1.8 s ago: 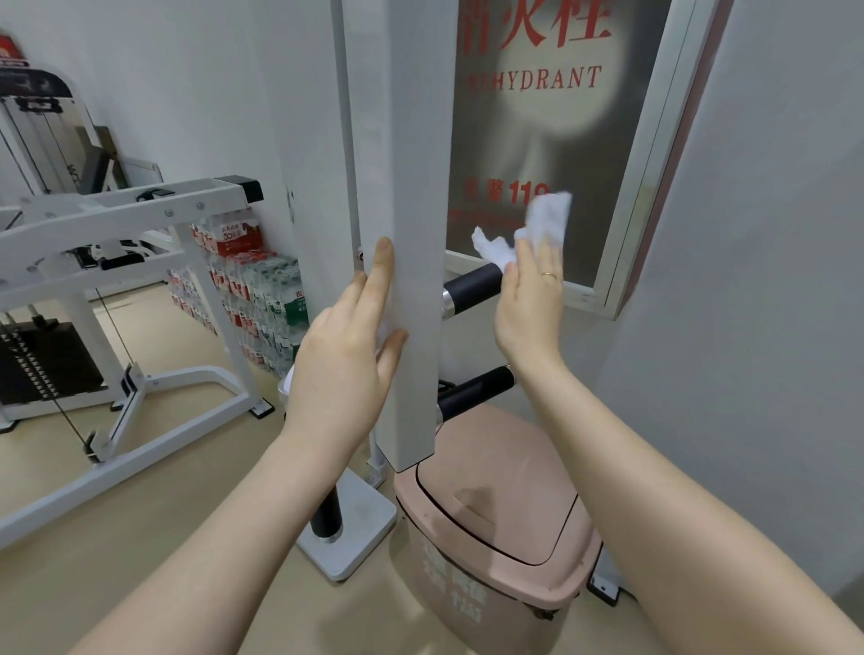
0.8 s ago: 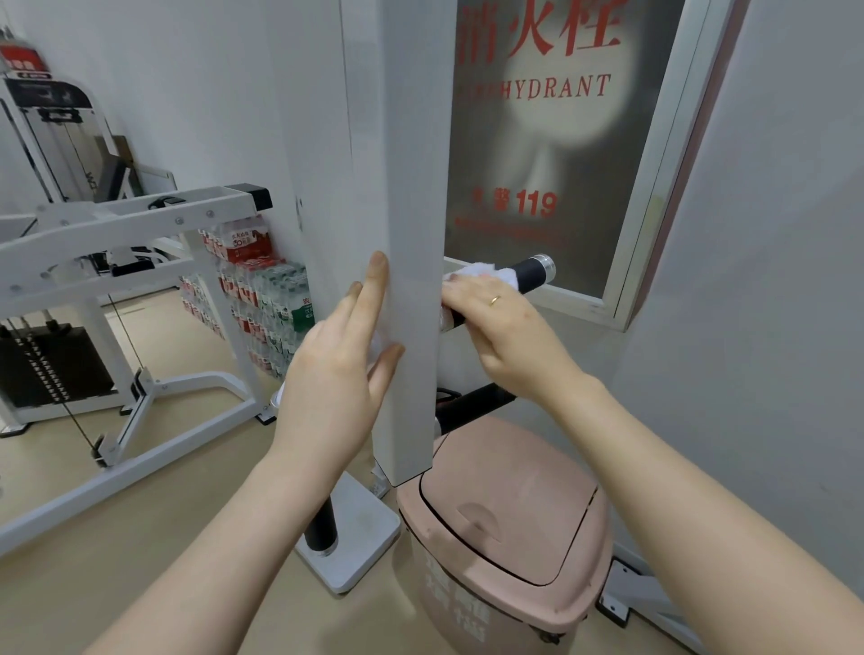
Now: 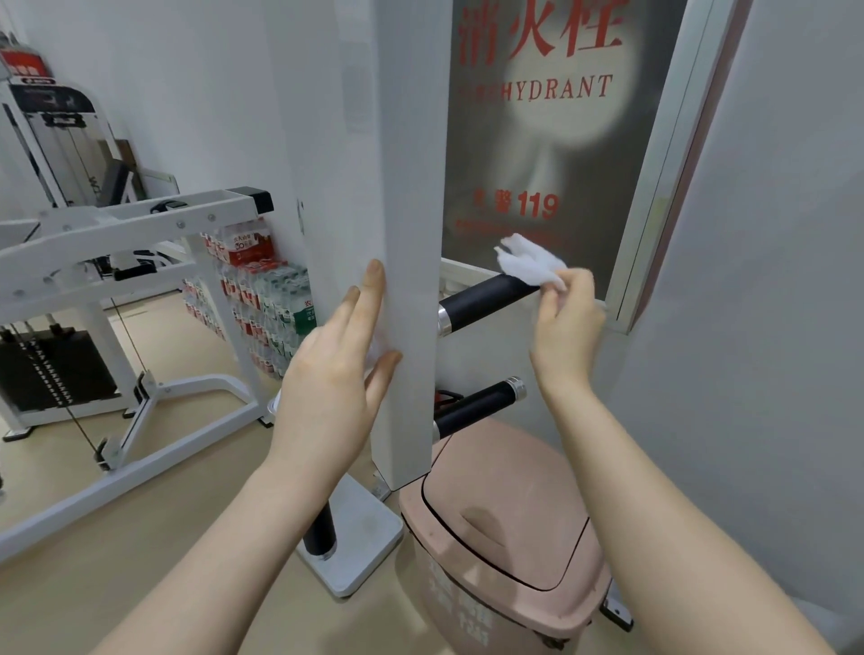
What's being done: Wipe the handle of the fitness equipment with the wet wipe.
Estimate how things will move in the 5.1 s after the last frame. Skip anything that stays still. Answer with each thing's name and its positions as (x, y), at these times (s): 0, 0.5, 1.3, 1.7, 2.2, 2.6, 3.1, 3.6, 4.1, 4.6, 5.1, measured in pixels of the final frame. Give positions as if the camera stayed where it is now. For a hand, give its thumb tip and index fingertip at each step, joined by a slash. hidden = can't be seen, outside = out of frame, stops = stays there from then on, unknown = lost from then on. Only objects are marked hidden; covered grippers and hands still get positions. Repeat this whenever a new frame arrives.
white wet wipe: (532, 262) (517, 312) (458, 277) (490, 273) (504, 310) (504, 317) (528, 266) (458, 441) outside hidden hidden
left hand: (399, 353)/(378, 259) (397, 354)/(385, 262) (397, 350)/(379, 262) (401, 353)/(385, 262) (392, 352)/(380, 269) (393, 356)/(384, 275) (390, 354)/(377, 275) (344, 464)/(368, 401) outside unknown
right hand: (552, 286)/(543, 284) (518, 330)/(495, 323) (477, 273)/(481, 291) (509, 258)/(515, 289) (500, 326)/(491, 329) (508, 332)/(503, 344) (524, 313)/(504, 270) (491, 427)/(445, 419) outside unknown

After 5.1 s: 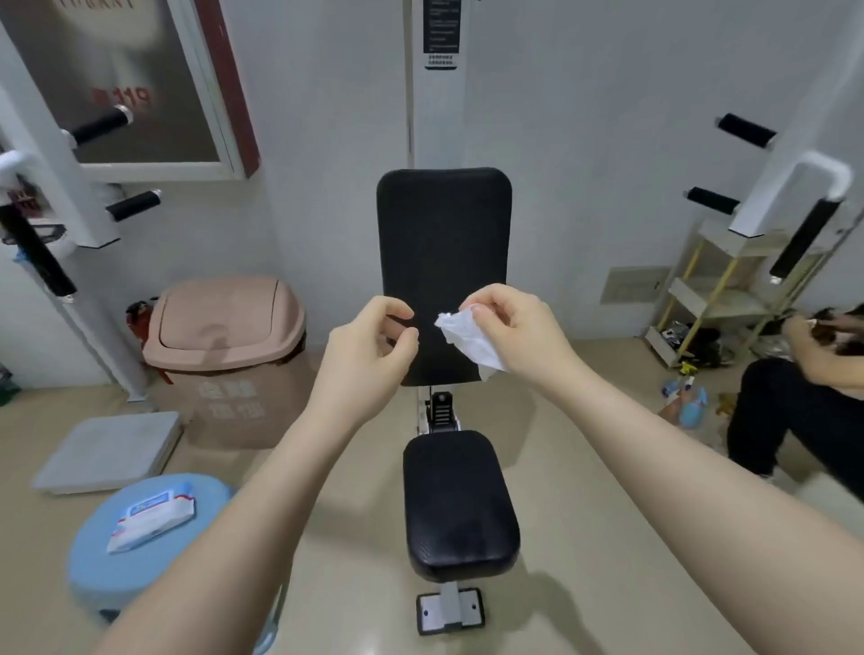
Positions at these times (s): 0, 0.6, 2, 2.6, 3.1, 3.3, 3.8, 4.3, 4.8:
white wet wipe: (470, 339) (697, 231) (828, 209) (794, 235) (781, 240) (797, 224) (810, 201) (773, 228) (817, 215)
left hand: (410, 332)/(415, 319) (650, 214)/(652, 206) (843, 180)/(817, 173) (834, 182)/(815, 175) (839, 180)/(830, 175) (838, 179)/(828, 174) (835, 183)/(825, 188) (854, 179)/(830, 185) (843, 181)/(830, 186)
right hand: (478, 306)/(459, 314) (699, 201)/(693, 209) (819, 189)/(831, 193) (791, 217)/(796, 221) (788, 233)/(787, 238) (804, 213)/(806, 215) (812, 226)/(810, 219) (793, 241)/(772, 243) (828, 219)/(821, 221)

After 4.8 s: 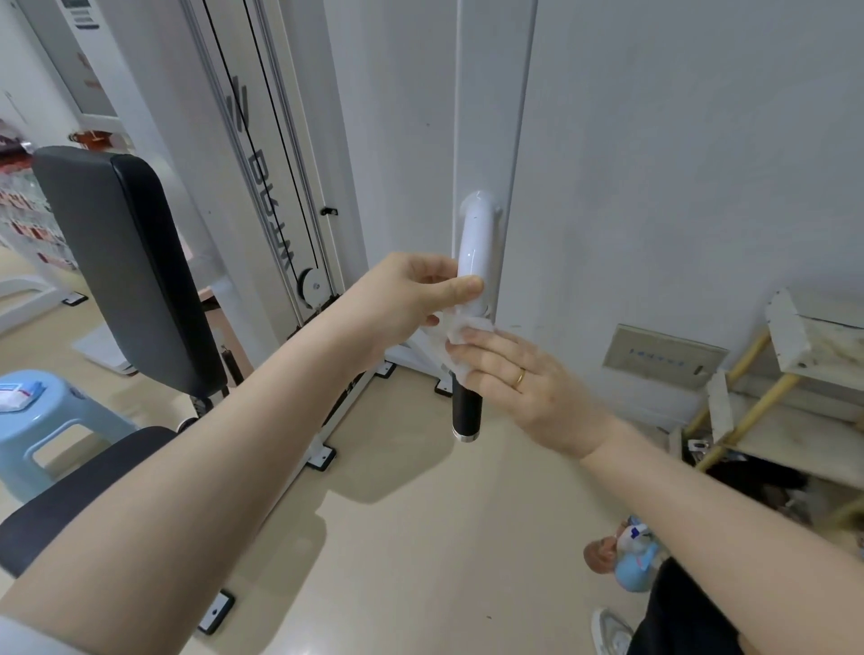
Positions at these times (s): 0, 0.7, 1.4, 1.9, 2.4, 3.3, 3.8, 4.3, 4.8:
white wet wipe: (450, 340) (415, 355) (454, 382) (419, 360) (424, 355) (426, 333) (494, 175) (417, 102) (441, 112)
left hand: (487, 285)/(488, 288) (454, 282)/(460, 282) (459, 281)/(464, 279) (450, 281)/(452, 283) (448, 283)/(451, 286) (472, 205)/(420, 6) (416, 206)/(434, 66) (385, 218)/(410, 57) (390, 214)/(418, 55)
right hand: (477, 359)/(464, 358) (468, 314)/(415, 336) (468, 370)/(446, 328) (427, 349)/(447, 326) (423, 336)/(444, 300) (405, 319)/(395, 296) (503, 165)/(494, 145) (441, 150)/(400, 115) (431, 151)/(383, 137)

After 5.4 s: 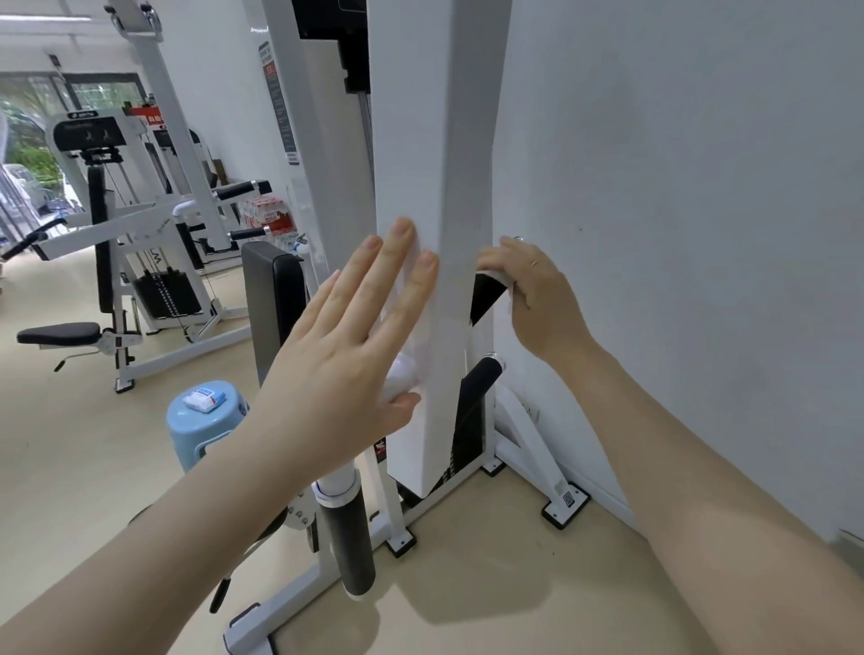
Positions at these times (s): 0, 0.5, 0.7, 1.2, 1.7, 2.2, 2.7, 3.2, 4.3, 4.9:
white wet wipe: (497, 275) (486, 263) (481, 258) (474, 317) (490, 308) (515, 297) (479, 275) hidden (468, 361) (495, 374)
left hand: (414, 376)/(424, 241) (408, 384)/(427, 245) (405, 373)/(421, 245) (409, 371)/(418, 239) (416, 383)/(421, 242) (425, 393)/(434, 246) (408, 382)/(419, 241) (408, 384)/(421, 243) (398, 380)/(412, 242) (405, 378)/(418, 241)
right hand: (525, 285)/(476, 265) (528, 281)/(486, 257) (499, 306)/(449, 279) (470, 322)/(469, 296) (486, 303)/(483, 286) (524, 299)/(510, 283) (493, 271)/(472, 279) (471, 289)/(456, 315) (461, 357)/(440, 338) (520, 398)/(491, 366)

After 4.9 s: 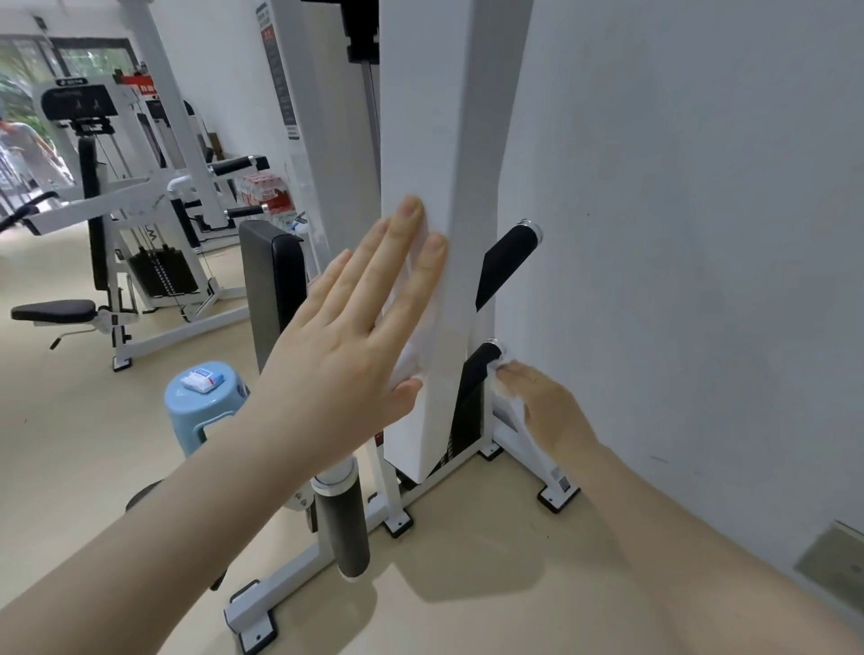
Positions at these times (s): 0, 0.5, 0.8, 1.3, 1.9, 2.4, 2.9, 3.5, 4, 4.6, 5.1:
white wet wipe: (501, 365) (492, 362) (487, 360) (477, 357) (471, 362) (466, 366) (476, 366) (478, 353) (479, 344) hidden hidden
left hand: (413, 371)/(433, 227) (412, 374)/(437, 231) (415, 380)/(441, 240) (421, 372)/(438, 228) (430, 373)/(444, 236) (403, 355)/(419, 227) (399, 352)/(415, 225) (411, 371)/(436, 235) (425, 369)/(443, 228) (428, 375)/(445, 239) (419, 368)/(444, 232)
right hand: (527, 390)/(498, 357) (456, 404)/(433, 402) (479, 398)/(452, 394) (504, 383)/(472, 354) (472, 409)/(443, 396) (465, 392)/(462, 363) (462, 372)/(458, 357) (469, 384)/(449, 410) (492, 359)/(471, 361) (489, 374)/(479, 393) (490, 381)/(462, 377)

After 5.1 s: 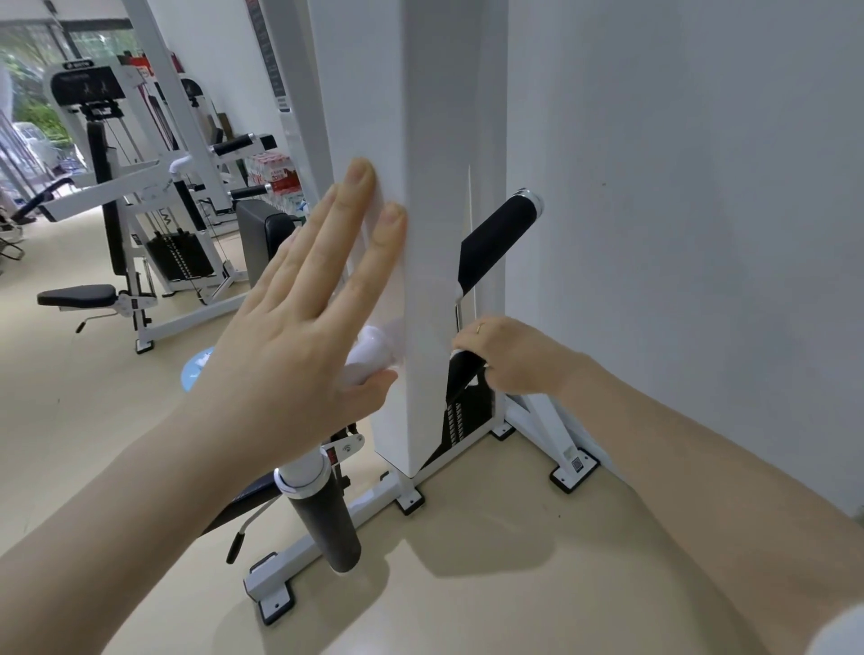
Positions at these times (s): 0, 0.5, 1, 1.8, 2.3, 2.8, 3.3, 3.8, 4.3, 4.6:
white wet wipe: hidden (478, 320) (458, 389) (501, 432) outside outside outside outside outside outside
left hand: (390, 356)/(403, 199) (388, 351)/(399, 193) (379, 347)/(384, 200) (360, 510)/(417, 349) outside outside outside outside outside outside
right hand: (486, 365)/(457, 361) (495, 327)/(483, 319) (468, 383)/(450, 378) (522, 483)/(452, 471) outside outside outside outside outside outside

